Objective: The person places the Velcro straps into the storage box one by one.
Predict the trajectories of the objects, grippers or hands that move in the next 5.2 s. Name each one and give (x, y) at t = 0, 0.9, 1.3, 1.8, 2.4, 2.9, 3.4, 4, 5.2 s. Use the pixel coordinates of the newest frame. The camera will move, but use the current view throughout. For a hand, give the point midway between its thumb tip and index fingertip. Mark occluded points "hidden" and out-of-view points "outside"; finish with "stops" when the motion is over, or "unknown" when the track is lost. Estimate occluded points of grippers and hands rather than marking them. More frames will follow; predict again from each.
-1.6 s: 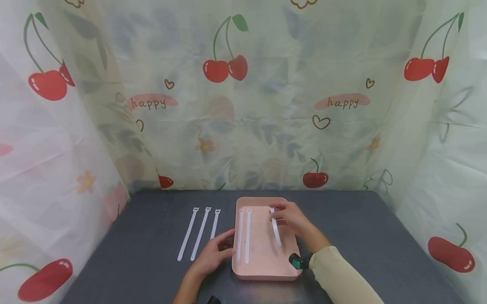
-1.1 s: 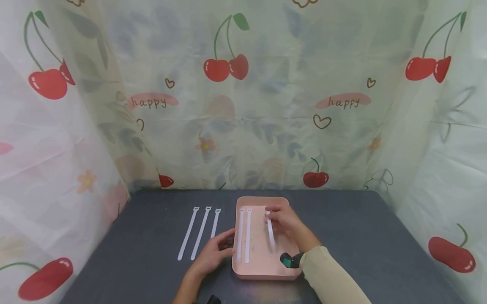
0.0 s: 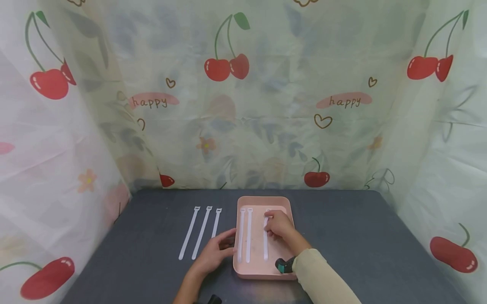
left hand: (238, 235) (237, 235) (238, 235) (238, 235) (237, 235) (237, 234) (238, 235) (237, 233) (215, 219)
right hand: (264, 218) (259, 219) (258, 219) (261, 215) (275, 209) (287, 215) (289, 222) stops

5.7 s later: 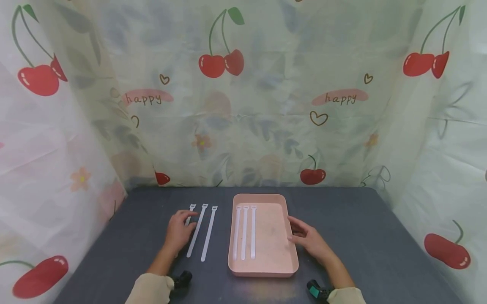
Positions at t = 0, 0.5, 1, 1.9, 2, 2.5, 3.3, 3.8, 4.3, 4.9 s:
white Velcro strap: (184, 230) (184, 230) (183, 231) (183, 231) (182, 232) (184, 228) (200, 219) (214, 221) (225, 227) (235, 227)
left hand: (198, 216) (192, 219) (191, 220) (189, 220) (188, 220) (190, 215) (204, 208) (220, 209) (230, 211) (240, 212)

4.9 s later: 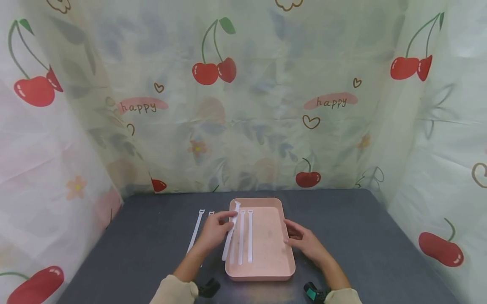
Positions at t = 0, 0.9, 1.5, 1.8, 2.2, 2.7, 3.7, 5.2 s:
white Velcro strap: (231, 231) (252, 238) (264, 240) (265, 240) (271, 237) (274, 239) (282, 240) (281, 240)
left hand: (235, 216) (254, 222) (265, 227) (265, 228) (269, 225) (273, 224) (277, 225) (238, 216)

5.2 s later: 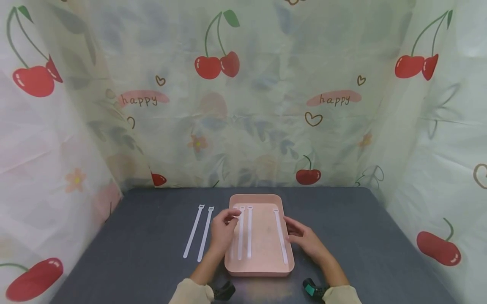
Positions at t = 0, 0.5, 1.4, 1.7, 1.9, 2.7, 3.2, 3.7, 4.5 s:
white Velcro strap: (193, 231) (193, 231) (193, 231) (193, 231) (193, 231) (189, 232) (194, 228) (202, 219) (220, 219)
left hand: (239, 213) (226, 213) (210, 213) (203, 215) (200, 216) (196, 219) (200, 215) (208, 207) (225, 206)

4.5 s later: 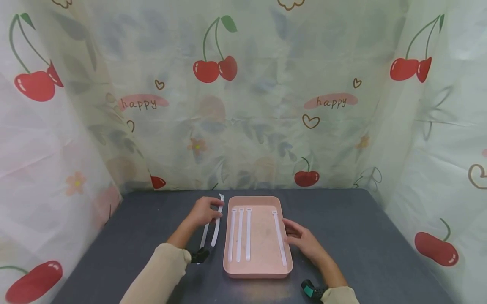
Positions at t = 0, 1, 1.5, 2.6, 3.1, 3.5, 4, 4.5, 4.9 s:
white Velcro strap: (218, 220) (240, 227) (251, 230) (264, 236) (263, 237) (266, 237) stops
left hand: (224, 208) (245, 211) (253, 216) (264, 225) (263, 225) (266, 225) (269, 225) (264, 218) (256, 215)

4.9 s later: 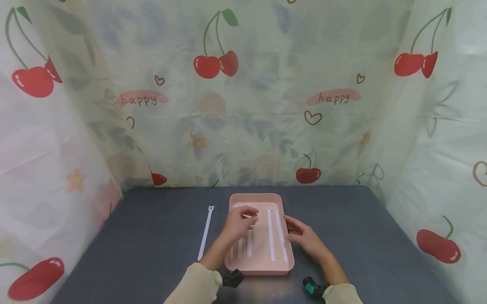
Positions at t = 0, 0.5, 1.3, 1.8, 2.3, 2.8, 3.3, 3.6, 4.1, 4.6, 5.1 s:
white Velcro strap: (205, 233) (205, 233) (205, 233) (205, 233) (205, 233) (206, 234) (207, 235) (208, 235) (212, 229) (222, 223) (235, 222)
left hand: (257, 212) (243, 209) (221, 212) (216, 217) (213, 220) (211, 221) (209, 222) (211, 222) (216, 215) (225, 209) (237, 206)

